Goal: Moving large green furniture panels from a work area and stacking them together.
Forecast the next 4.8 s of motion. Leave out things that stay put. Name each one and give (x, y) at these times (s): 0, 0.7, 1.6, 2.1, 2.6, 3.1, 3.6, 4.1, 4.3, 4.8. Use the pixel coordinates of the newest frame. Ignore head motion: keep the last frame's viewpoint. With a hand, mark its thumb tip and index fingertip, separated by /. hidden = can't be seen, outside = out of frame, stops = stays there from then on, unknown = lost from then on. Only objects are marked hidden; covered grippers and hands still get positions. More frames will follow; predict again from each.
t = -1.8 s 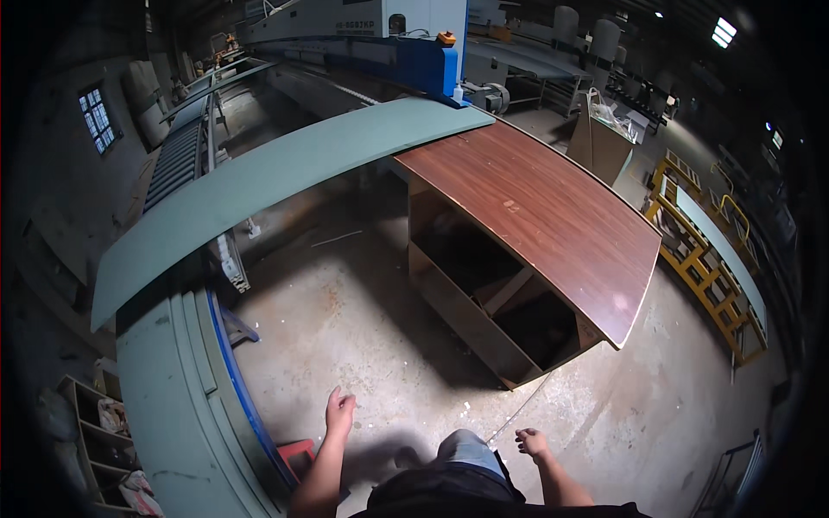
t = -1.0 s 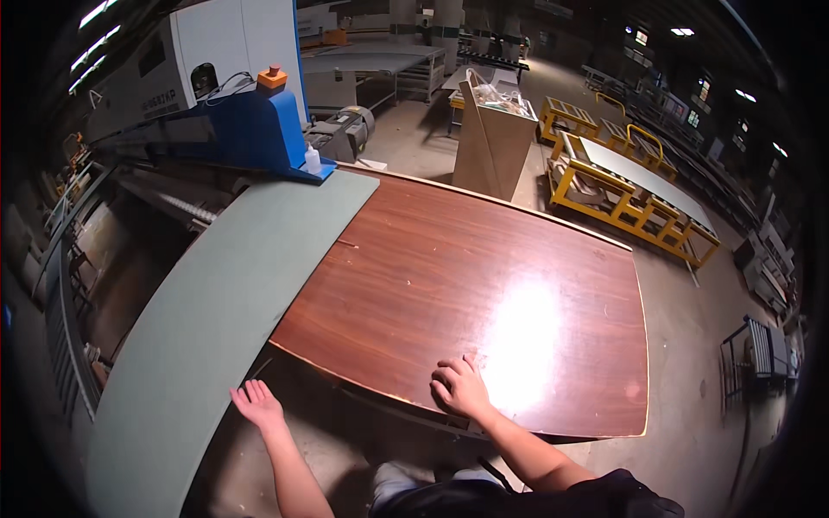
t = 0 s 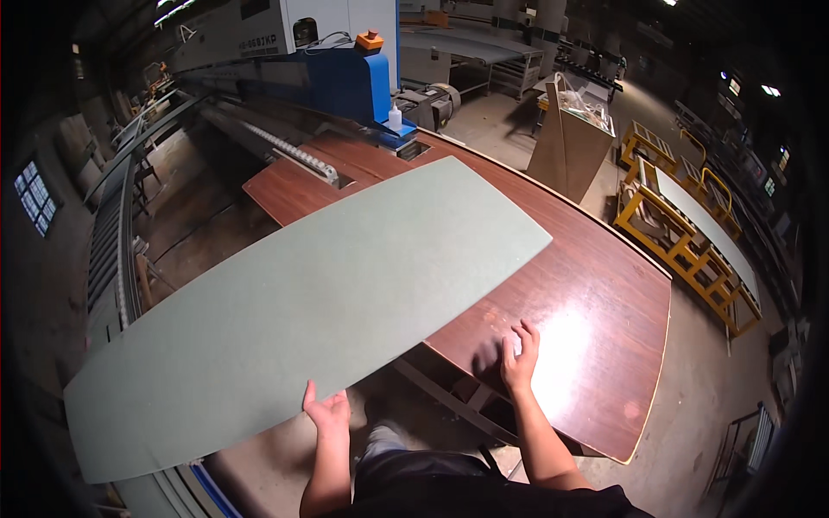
long green panel: (311, 304) (293, 500) outside hidden hidden hidden hidden hidden hidden hidden
left hand: (308, 380)/(315, 368) outside outside outside unknown
right hand: (509, 338)/(516, 328) (635, 390)/(643, 385) (684, 508)/(675, 507) unknown

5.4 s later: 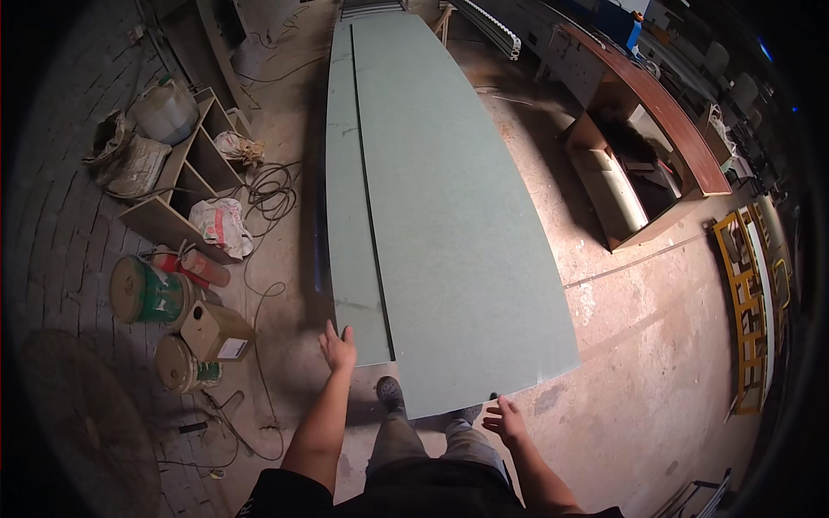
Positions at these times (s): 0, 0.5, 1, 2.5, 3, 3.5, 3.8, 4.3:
long green panel: (440, 179) (445, 165) (429, 172) (404, 153) (407, 135) (439, 150) (457, 141) (439, 130)
left hand: (349, 330)/(329, 326) (396, 365)/(394, 377) (389, 416)/(389, 429) (363, 329)/(325, 324) (423, 342)/(404, 313) (490, 322)/(483, 294) (492, 313)/(467, 289) (487, 293)/(459, 291)
right hand: (505, 397)/(501, 400) (560, 336)/(567, 346) (561, 376)/(570, 386) (529, 303)/(539, 313) (547, 357)/(563, 349) (530, 461)/(527, 463) (579, 431)/(574, 433) (641, 332)/(636, 334)

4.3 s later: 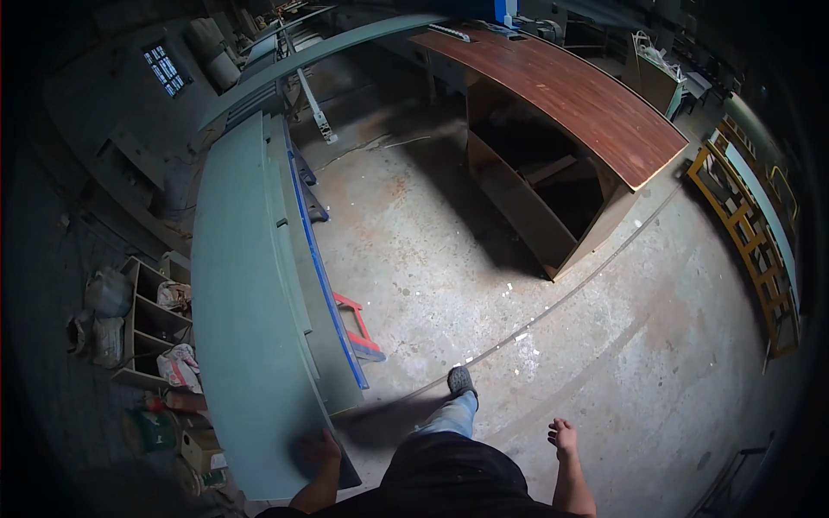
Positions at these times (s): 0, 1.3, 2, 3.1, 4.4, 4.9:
long green panel: (240, 298) (248, 323) (247, 362) (239, 393) (251, 322) (224, 249)
left hand: (326, 431)/(299, 434) (364, 488)/(366, 488) (364, 486)/(371, 477) (263, 491)/(270, 486) (325, 491)/(334, 484) (346, 429)/(354, 428)
right hand: (556, 421)/(552, 422) (502, 234)/(504, 238) (408, 285)/(409, 286) (426, 365)/(430, 359) (505, 410)/(512, 406) (513, 350)/(518, 353)

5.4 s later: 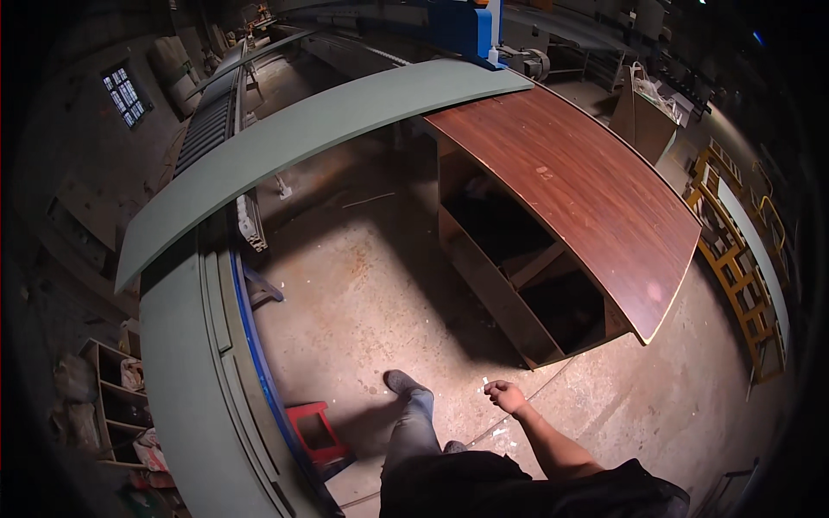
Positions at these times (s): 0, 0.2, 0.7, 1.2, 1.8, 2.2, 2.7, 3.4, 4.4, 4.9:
long green panel: (181, 376) (181, 376) (181, 376) (181, 376) (181, 376) (181, 376) (181, 376) (181, 376) (229, 513) (202, 500)
long green panel: (304, 129) (304, 129) (304, 129) (358, 146) (370, 194) (345, 224) (355, 261) (336, 329) (325, 448) (257, 445)
left hand: (336, 483)/(340, 484) (339, 433)/(342, 436) (373, 138)/(375, 153) (368, 131)/(372, 135) (377, 194)/(386, 197) (364, 254)/(377, 262) (357, 332)/(360, 330) (303, 454)/(311, 442) outside outside
right hand: (489, 390)/(485, 390) (485, 339)/(485, 341) (519, 193)/(518, 191) (519, 166)/(519, 166) (553, 167)/(555, 161) (626, 218)/(641, 221) (666, 302)/(664, 317) (671, 440)/(663, 456) outside outside

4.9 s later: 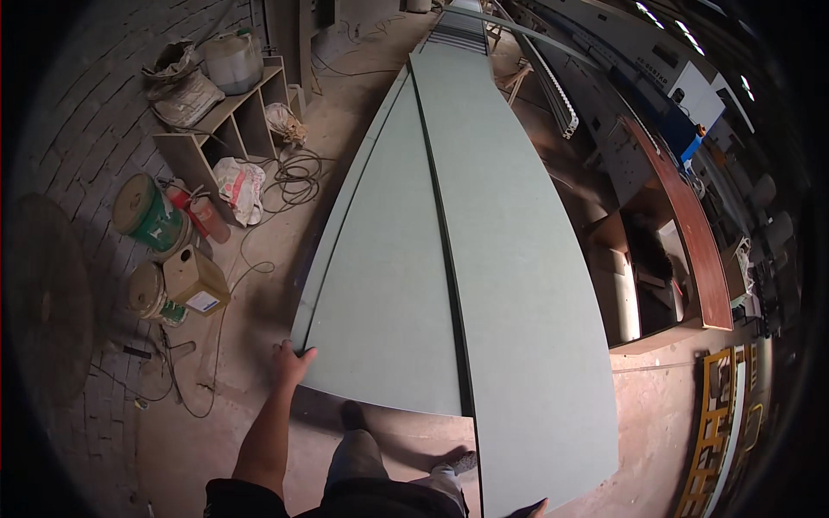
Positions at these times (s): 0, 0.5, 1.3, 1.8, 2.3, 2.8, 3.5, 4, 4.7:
long green panel: (391, 220) (364, 237) (358, 222) (356, 214) (356, 214) hidden hidden hidden hidden
long green panel with dark scuffs: (343, 201) (339, 218) (341, 206) (341, 206) (341, 206) hidden hidden hidden hidden
long green panel: (503, 220) (462, 229) (452, 216) (450, 214) (439, 216) (427, 189) (431, 184) (429, 175) (450, 206)
left hand: (315, 351)/(290, 344) (317, 348)/(303, 349) (317, 386)/(307, 388) (334, 387)/(335, 395) (302, 424)/(303, 435) (299, 352)/(295, 362) (314, 361)/(300, 356) (320, 365)/(302, 364) (377, 378)/(360, 355)
right hand: (541, 499)/(528, 496) (411, 444)/(400, 438) (491, 459)/(500, 467) (510, 418)/(517, 432) (488, 458)/(495, 470) (485, 392)/(494, 412) (487, 382)/(490, 398) (489, 383)/(491, 401) (502, 430)/(495, 431)

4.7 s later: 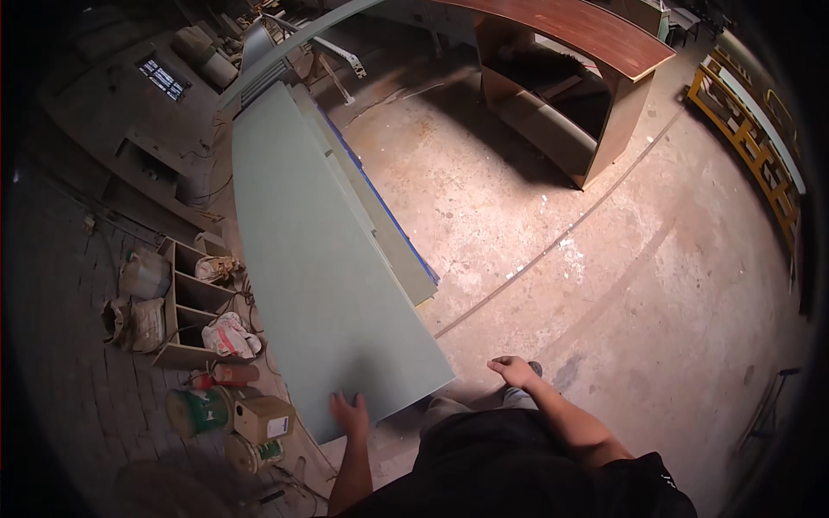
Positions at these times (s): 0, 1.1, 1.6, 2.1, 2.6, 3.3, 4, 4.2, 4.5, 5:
long green panel: (298, 246) (305, 206) (269, 199) stops
long green panel with a small squiggle mark: (298, 39) (298, 39) (298, 39) (298, 39) (298, 39) (430, 1) (451, 8) (464, 20) (468, 41) (455, 79)
left hand: (359, 397)/(336, 390) (429, 341)/(405, 319) (520, 170)/(516, 152) (487, 195)/(481, 195) (471, 90)/(469, 97) (446, 7)/(451, 17) (461, 26)/(463, 32) (467, 40)/(470, 46) (470, 66)/(471, 76) (467, 110)/(463, 125)
right hand: (489, 364)/(493, 364) (609, 263)/(608, 270) (595, 180)/(591, 185) (578, 71)/(576, 72) (541, 49)/(548, 41) (543, 43)/(551, 40) (549, 44)/(554, 42) (558, 46)/(561, 46) (599, 52)/(605, 50) (659, 123)/(664, 135)

